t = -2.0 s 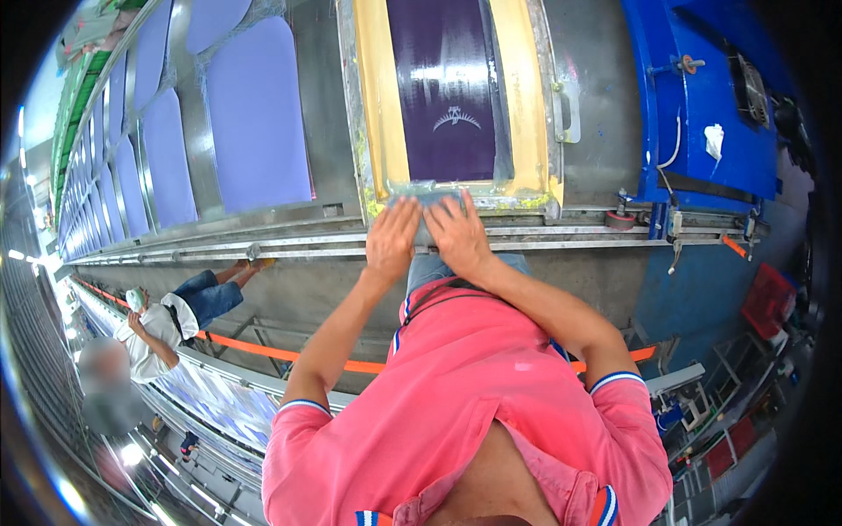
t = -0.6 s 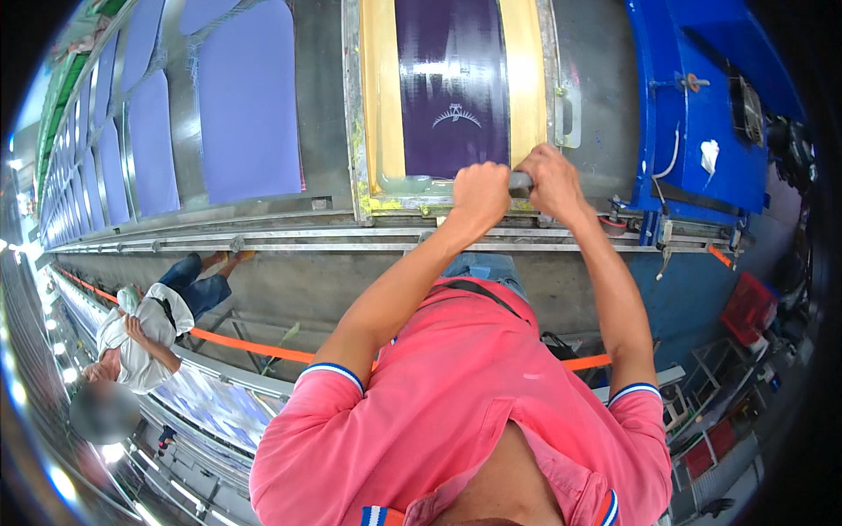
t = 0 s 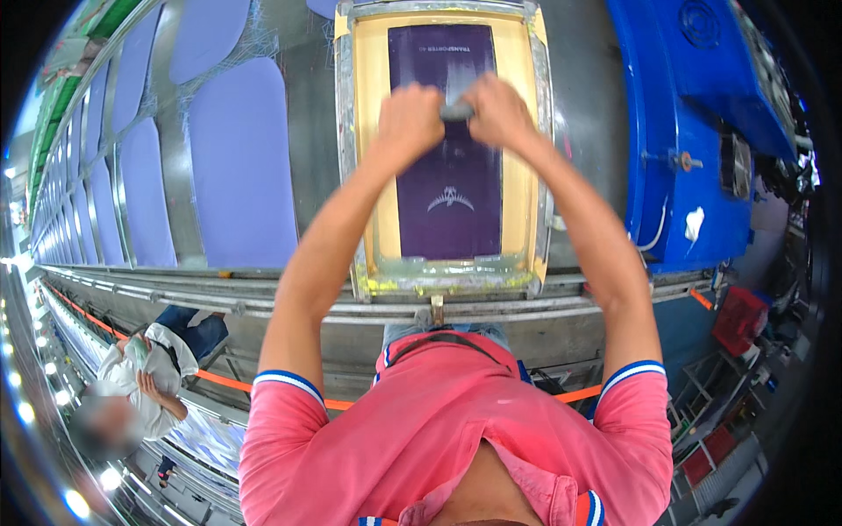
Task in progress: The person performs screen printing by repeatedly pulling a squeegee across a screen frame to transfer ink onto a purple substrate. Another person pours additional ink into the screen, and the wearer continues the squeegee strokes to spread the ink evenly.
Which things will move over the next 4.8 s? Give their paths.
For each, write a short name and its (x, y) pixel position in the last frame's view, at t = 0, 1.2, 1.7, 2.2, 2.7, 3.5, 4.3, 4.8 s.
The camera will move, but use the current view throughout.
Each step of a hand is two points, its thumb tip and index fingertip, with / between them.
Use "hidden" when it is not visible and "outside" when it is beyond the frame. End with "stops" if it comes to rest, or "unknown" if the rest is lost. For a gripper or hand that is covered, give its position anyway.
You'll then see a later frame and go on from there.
grey metal squeegee: (455, 112) (440, 248) (238, 238) (198, 255) (234, 247) (273, 263) (288, 201) (314, 194)
screen printing frame with yellow border: (445, 145) (460, 114) (323, 108) (307, 129) (289, 138) (239, 178) stops
left hand: (427, 117)/(440, 106) (431, 280)/(426, 259) (255, 269)/(249, 253) (210, 270)/(206, 259) (236, 258)/(241, 244) (261, 267)/(259, 257) (288, 335)/(282, 321) (278, 328)/(276, 313)
right hand: (480, 114)/(471, 108) (573, 146)/(569, 146) (392, 124)/(392, 137) (355, 135)/(362, 142) (343, 141)/(349, 144) (278, 265)/(262, 255) (294, 218)/(298, 194) (313, 214)/(323, 185)

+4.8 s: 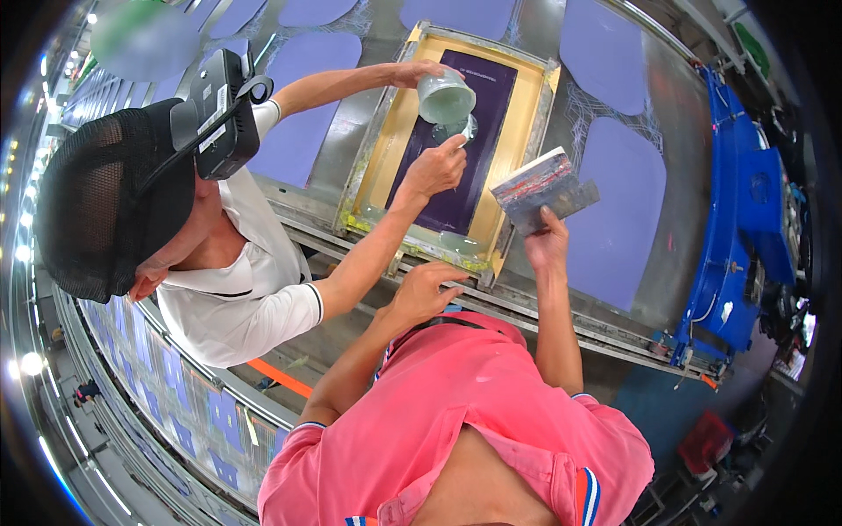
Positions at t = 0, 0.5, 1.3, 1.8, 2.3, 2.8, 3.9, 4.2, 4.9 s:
clear plastic ink cup: (446, 97) (446, 97) (446, 97) (446, 97) (446, 97) (446, 97) (446, 97) (446, 97) (413, 151)
left hand: (460, 291)/(463, 276) (451, 243)/(456, 224) (353, 114)/(365, 116) (336, 130)/(345, 131) (336, 144)/(344, 144) (354, 145)/(351, 131) (344, 140)/(340, 128) (370, 160)/(363, 137) (424, 183)/(392, 143)
right hand: (543, 206)/(548, 190) (542, 195)/(546, 180) (544, 199)/(548, 183) (544, 197)/(549, 181) (541, 196)/(545, 180) (550, 201)/(554, 186) (554, 198)/(554, 186) (555, 204)/(554, 192) (554, 192)/(555, 179)

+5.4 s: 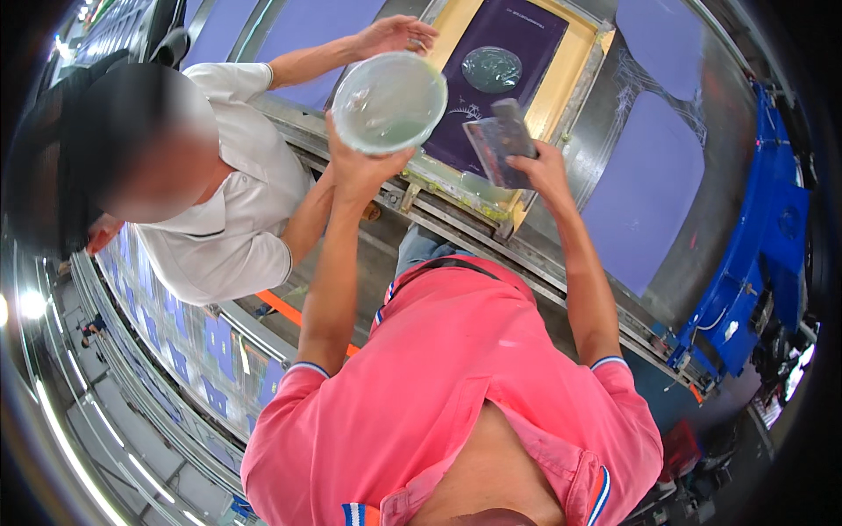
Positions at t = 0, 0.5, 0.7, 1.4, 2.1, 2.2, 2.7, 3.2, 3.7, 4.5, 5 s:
grey metal squeegee: (501, 147) (450, 136) (436, 127) (445, 123) (470, 132) (463, 147) (466, 121) (450, 116) (473, 146) (502, 112) (461, 170)
clear plastic ink cup: (389, 103) (357, 219) (344, 200) (345, 200) (403, 143) (395, 146) (351, 175) (343, 200) (350, 191) (379, 162) (389, 156)
left hand: (415, 151)/(366, 99) (356, 248)/(357, 195) (339, 230)/(357, 189) (333, 206)/(349, 185) (379, 139)/(410, 120) (372, 145)/(400, 121) (334, 176)/(353, 144) (336, 201)/(348, 174) (340, 194)/(355, 167) (358, 149)/(380, 143) (372, 158)/(391, 132)
right hand: (512, 161)/(514, 151) (455, 139)/(459, 130) (442, 132)/(446, 124) (459, 124)/(449, 111) (472, 128)/(461, 117) (478, 138)/(468, 131) (480, 134)/(480, 119) (461, 116)/(457, 100) (479, 151)/(483, 140) (504, 130)/(500, 103) (473, 167)/(472, 157)

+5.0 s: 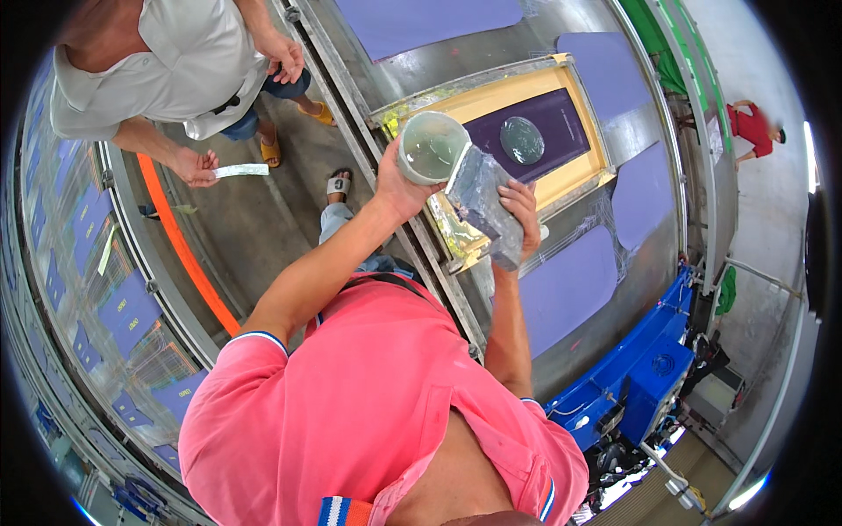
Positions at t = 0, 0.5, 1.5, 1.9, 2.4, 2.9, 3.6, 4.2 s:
grey metal squeegee: (487, 201) (493, 188) (468, 202) (464, 194) (519, 182) (493, 203) (489, 212) (442, 153)
clear plastic ink cup: (433, 147) (406, 127) (386, 150) (382, 157) (399, 151) (434, 151) (381, 139) (358, 154)
left hand: (400, 134)/(432, 127) (373, 118)/(406, 107) (352, 141)/(381, 127) (349, 148)/(376, 134) (371, 131)/(387, 130) (400, 138)/(431, 130) (345, 133)/(371, 115) (324, 152)/(348, 132)
right hand: (498, 206)/(504, 199) (497, 201)/(507, 186) (476, 209)/(482, 196) (475, 193)/(471, 183) (519, 194)/(528, 173) (509, 207)/(510, 199) (493, 216)/(501, 209) (451, 154)/(451, 148)

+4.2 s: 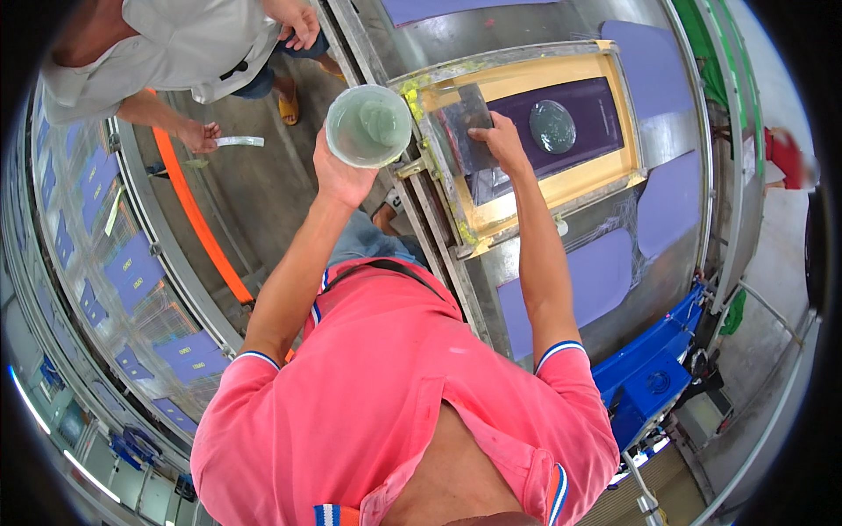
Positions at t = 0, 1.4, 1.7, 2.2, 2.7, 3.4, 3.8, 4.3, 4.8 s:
grey metal squeegee: (463, 130) (542, 108) (542, 91) (504, 98) (491, 114) (467, 111) (462, 112) (476, 116) (503, 186)
clear plastic ink cup: (368, 126) (397, 116) (356, 120) (356, 110) (344, 122) (339, 134) (338, 142) (412, 97) (407, 99)
left hand: (331, 123)/(359, 102) (359, 109)/(389, 93) (323, 116)/(350, 98) (323, 106)/(347, 87) (310, 119)/(335, 101) (304, 131)/(327, 112) (305, 136)/(329, 118) (379, 88)/(414, 79) (371, 86)/(408, 78)
right hand: (472, 133)/(473, 125) (545, 126)/(551, 115) (546, 85)/(555, 94) (503, 93)/(517, 100) (493, 116)/(498, 112) (474, 113)/(475, 107) (475, 110)/(470, 101) (506, 136)/(492, 105) (529, 195)/(519, 174)

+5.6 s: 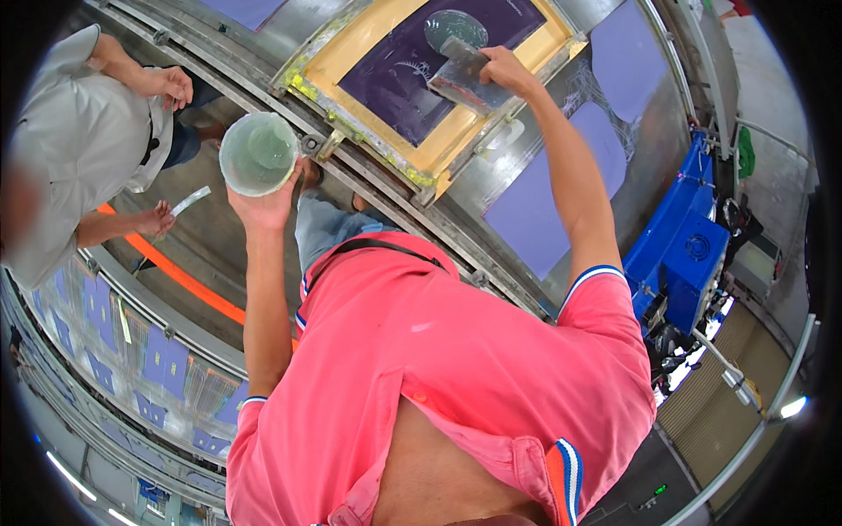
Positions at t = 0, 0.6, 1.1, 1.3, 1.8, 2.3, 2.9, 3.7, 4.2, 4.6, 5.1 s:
grey metal squeegee: (467, 76) (422, 129) (435, 101) (455, 70) (407, 171) (460, 72) (471, 42) (483, 40) (469, 53) (516, 38) (475, 48)
clear plastic ink cup: (259, 154) (269, 154) (298, 146) (343, 130) (363, 112) (326, 115) (346, 50) (413, 6) (375, 23) (420, 37) (414, 9)
left hand: (230, 162)/(250, 133) (238, 162)/(260, 133) (264, 149)/(287, 122) (304, 125)/(333, 105) (332, 113)/(365, 97) (293, 115)/(323, 93) (306, 48)/(340, 32) outside (335, 18)/(367, 8) (384, 20)/(411, 23) (369, 3)/outside
right hand: (484, 78)/(475, 68) (431, 130)/(431, 122) (455, 92)/(450, 83) (483, 74)/(469, 51) (416, 197)/(418, 178) (470, 92)/(470, 72) (484, 59)/(485, 42) (492, 57)/(499, 41) (486, 68)/(484, 49) (511, 56)/(524, 39) (490, 64)/(495, 47)

